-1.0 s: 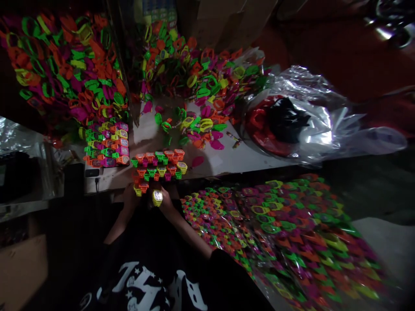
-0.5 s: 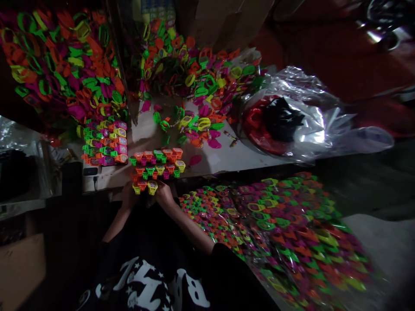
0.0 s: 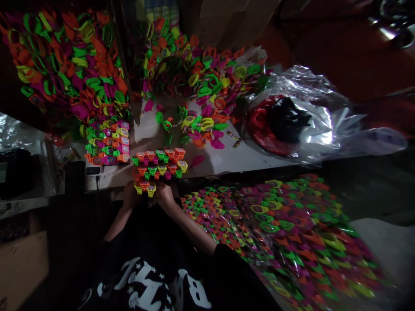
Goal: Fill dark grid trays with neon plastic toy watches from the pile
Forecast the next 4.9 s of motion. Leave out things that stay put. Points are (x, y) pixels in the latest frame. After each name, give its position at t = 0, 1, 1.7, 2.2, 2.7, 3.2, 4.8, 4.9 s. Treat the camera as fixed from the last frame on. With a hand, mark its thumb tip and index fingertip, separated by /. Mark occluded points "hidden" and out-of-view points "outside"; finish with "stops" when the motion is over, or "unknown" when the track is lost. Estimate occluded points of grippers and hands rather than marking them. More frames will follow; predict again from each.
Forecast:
pink toy watch: (198, 160) (196, 157) (186, 196) (163, 190) (155, 187) (154, 186) (157, 179) (157, 179)
right hand: (154, 189)/(147, 183) (189, 162)/(192, 165) (175, 184)/(176, 181) (159, 186)/(155, 183) (157, 185)/(154, 183) (158, 186)/(153, 183) (180, 150)/(179, 151) (184, 153)/(183, 154)

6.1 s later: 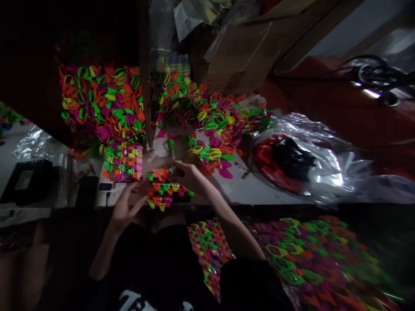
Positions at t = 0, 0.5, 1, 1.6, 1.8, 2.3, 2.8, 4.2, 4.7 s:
orange toy watch: (162, 175) (143, 192) (145, 197) (149, 200) (150, 200) (153, 205) (157, 207) (167, 223) (188, 218)
left hand: (144, 197)/(141, 182) (150, 194)/(144, 191) (156, 204)/(151, 191) (156, 204)/(156, 193) (157, 204)/(159, 195) (159, 202)/(160, 195) (164, 204)/(162, 205) (163, 226)/(166, 224) (173, 218)/(172, 209)
right hand: (166, 175)/(166, 172) (161, 186)/(154, 185) (159, 204)/(157, 199) (160, 203)/(164, 202) (160, 202)/(164, 201) (163, 190)/(165, 198) (164, 191)/(167, 201) (173, 224)/(166, 221) (178, 212)/(172, 207)

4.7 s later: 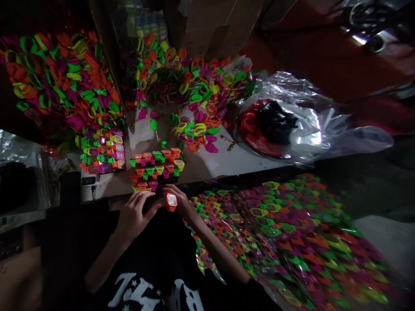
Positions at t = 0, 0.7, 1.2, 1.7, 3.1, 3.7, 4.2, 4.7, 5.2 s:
orange toy watch: (171, 201) (159, 188) stops
green toy watch: hidden hidden hidden (186, 136) (168, 187) (163, 184) (163, 184) hidden hidden
left hand: (157, 204)/(156, 194) (150, 191)/(152, 180) (160, 191)/(154, 180) (160, 190)/(154, 180) (162, 191)/(154, 181) (161, 191)/(154, 180) (160, 190)/(154, 181) (159, 191)/(154, 181) (160, 192)/(158, 180)
right hand: (164, 196)/(159, 191) (158, 188)/(152, 183) (178, 176)/(175, 175) (184, 147)/(185, 143) (162, 184)/(157, 180) stops

